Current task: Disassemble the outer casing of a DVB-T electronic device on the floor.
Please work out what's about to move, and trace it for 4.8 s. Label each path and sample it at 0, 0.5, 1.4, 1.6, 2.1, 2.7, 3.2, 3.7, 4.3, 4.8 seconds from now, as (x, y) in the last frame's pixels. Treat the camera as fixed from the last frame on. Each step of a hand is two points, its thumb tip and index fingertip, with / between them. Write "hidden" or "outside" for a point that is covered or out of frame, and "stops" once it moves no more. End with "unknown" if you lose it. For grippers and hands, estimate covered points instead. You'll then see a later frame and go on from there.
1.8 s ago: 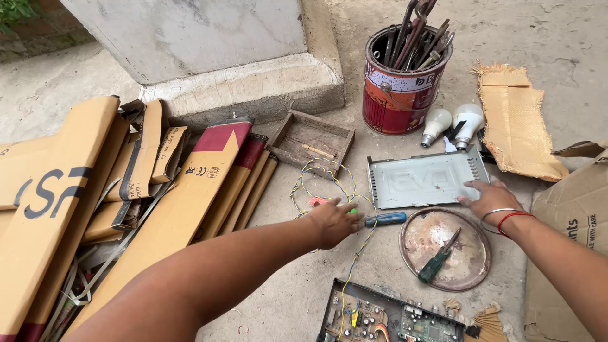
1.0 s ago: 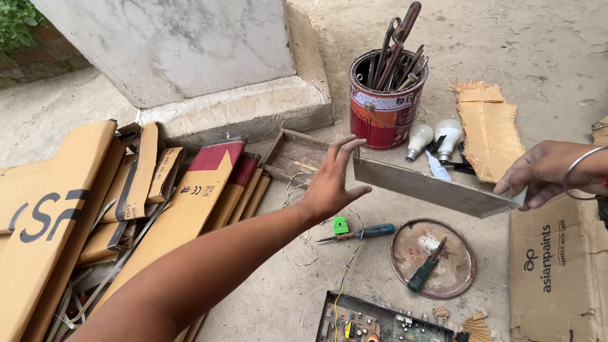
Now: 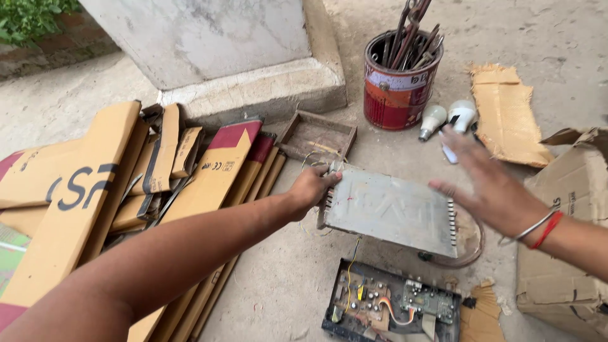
silver metal DVB cover: (389, 211) (401, 309) (401, 303) (402, 305) (402, 307) (398, 313) (397, 309) (402, 312) (404, 304) (403, 304)
left hand: (338, 172)/(339, 180) (342, 263)/(335, 251) (344, 261)/(333, 255) (344, 259)/(335, 253) (349, 261)/(339, 267) (344, 279)/(341, 272) (342, 266)/(339, 263) (342, 265)/(339, 263) (346, 257)/(341, 257) (346, 258)/(341, 259)
right hand: (435, 187)/(445, 134) (454, 295)/(466, 293) (444, 287)/(477, 284) (445, 294)/(477, 297) (448, 298)/(480, 314) (467, 311)/(471, 325) (467, 317)/(466, 322) (469, 316)/(473, 315) (471, 305)/(480, 299) (466, 305)/(473, 301)

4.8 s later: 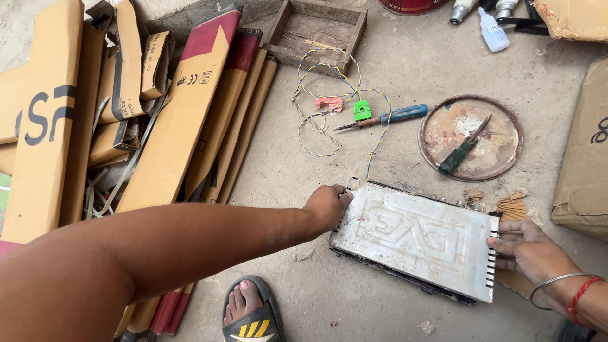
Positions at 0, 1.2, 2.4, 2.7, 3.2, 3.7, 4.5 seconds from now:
silver metal DVB cover: (416, 239) (420, 229) (419, 240) (421, 241) (423, 239) (426, 238) (426, 229)
left hand: (351, 195)/(346, 195) (350, 205)/(338, 212) (352, 202)/(338, 214) (351, 202)/(338, 216) (352, 201)/(334, 212) stops
right hand: (489, 238)/(498, 232) (491, 239)/(486, 247) (481, 267)/(483, 270) (485, 268)/(486, 265) (482, 270)/(480, 267) (491, 268)/(481, 264) (493, 254)/(481, 246)

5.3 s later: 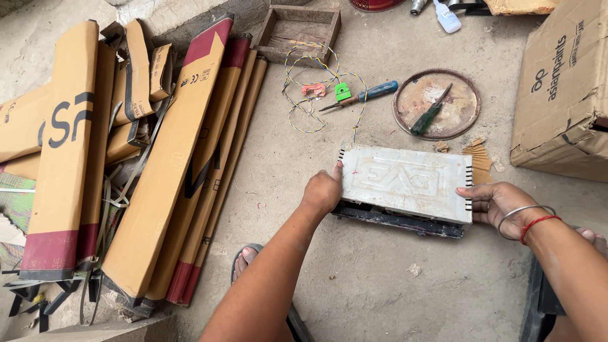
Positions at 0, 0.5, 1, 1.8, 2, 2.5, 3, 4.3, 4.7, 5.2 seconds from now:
left hand: (340, 164)/(325, 179) (337, 163)/(324, 179) (337, 163)/(324, 178) (340, 163)/(325, 181) (340, 162)/(324, 178) (337, 161)/(319, 176) (335, 160)/(319, 176) (324, 196)/(328, 171) stops
right hand: (461, 190)/(456, 191) (461, 193)/(464, 196) (455, 200)/(461, 205) (453, 204)/(452, 207) (458, 202)/(454, 200) (451, 208)/(450, 212) (449, 209)/(449, 213) (452, 212)/(455, 217) (449, 213)/(455, 217) (355, 206)/(366, 143)

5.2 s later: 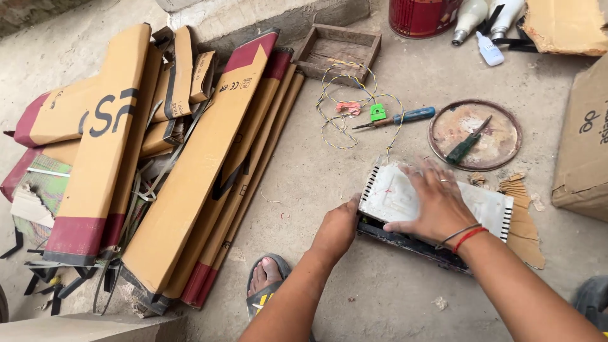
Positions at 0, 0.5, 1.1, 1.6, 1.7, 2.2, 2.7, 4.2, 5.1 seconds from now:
silver metal DVB cover: (435, 204) (430, 204) (430, 209) (430, 211) (430, 212) (430, 214) (430, 216) (428, 208) (438, 194)
black receiver chassis with circuit boards: (427, 223) (419, 221) (417, 227) (420, 228) (419, 229) (419, 229) (419, 231) (417, 224) (434, 210)
left hand: (353, 212)/(357, 193) (360, 231)/(351, 194) (360, 221)/(357, 201) (350, 216)/(352, 198) (354, 220)/(354, 197) (357, 225)/(351, 196) (357, 228)/(351, 196) (369, 202)/(352, 210) (384, 213)/(368, 229)
right hand: (386, 226)/(403, 165) (390, 233)/(388, 166) (385, 230)/(386, 167) (382, 230)/(386, 168) (382, 231)/(386, 170) (379, 231)/(382, 171) (379, 232)/(380, 172) (372, 227)/(385, 158) (373, 253)/(386, 234)

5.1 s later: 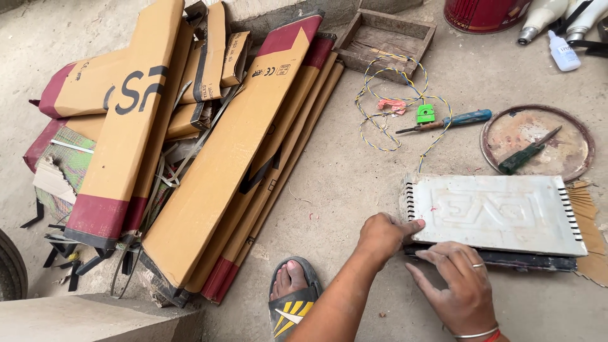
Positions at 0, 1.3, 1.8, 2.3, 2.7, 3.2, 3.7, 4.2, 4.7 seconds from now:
silver metal DVB cover: (492, 213) (481, 196) (480, 193) (480, 193) (473, 193) (430, 212) (434, 213) stops
black receiver chassis with circuit boards: (489, 233) (506, 224) (506, 221) (503, 221) (489, 220) (442, 227) (452, 232) (455, 240) (450, 235)
left hand: (425, 226)/(403, 240) (414, 222)/(405, 233) (412, 224)/(406, 233) (417, 221)/(407, 229) (412, 225)/(401, 236) (382, 218)/(351, 221) (380, 216)/(356, 216) (371, 213)/(362, 222) (373, 212)/(363, 222)
right hand: (410, 270)/(427, 252) (407, 253)/(415, 248) (409, 254)/(415, 248) (434, 255)/(449, 253) (519, 194)/(545, 186) (464, 249)/(501, 244) (466, 248)/(505, 239) (473, 246)/(507, 239) (486, 239)/(505, 237)

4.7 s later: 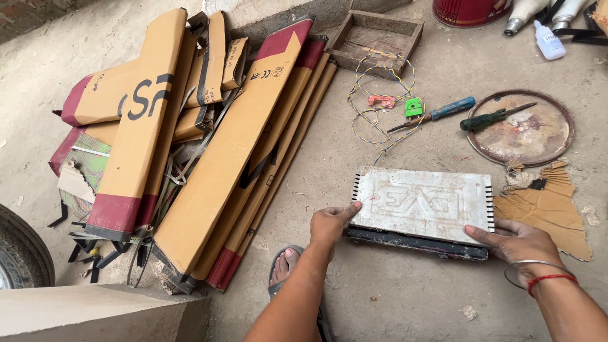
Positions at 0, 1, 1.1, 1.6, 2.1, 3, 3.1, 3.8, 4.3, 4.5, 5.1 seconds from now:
silver metal DVB cover: (423, 206) (419, 168) (423, 168) (445, 182) (439, 134) (458, 195) (454, 195) (430, 164) (403, 215) (411, 223) (417, 216)
left hand: (360, 205)/(353, 216) (336, 177)/(348, 182) (335, 172)/(348, 178) (368, 179)/(351, 139) (372, 156)/(347, 139) (380, 206)/(391, 180) (378, 204)/(388, 178) (345, 142)/(350, 132) (354, 211)/(336, 220) (360, 218)/(341, 223) (368, 210)/(343, 208)
right hand: (470, 229)/(492, 227) (486, 181)/(481, 189) (493, 182)/(487, 188) (513, 199)/(516, 170) (474, 202)/(479, 175) (542, 193)/(543, 176) (535, 202)/(536, 182) (498, 199)/(480, 199) (455, 239)/(472, 248) (464, 252)/(483, 258) (471, 248)/(493, 256)

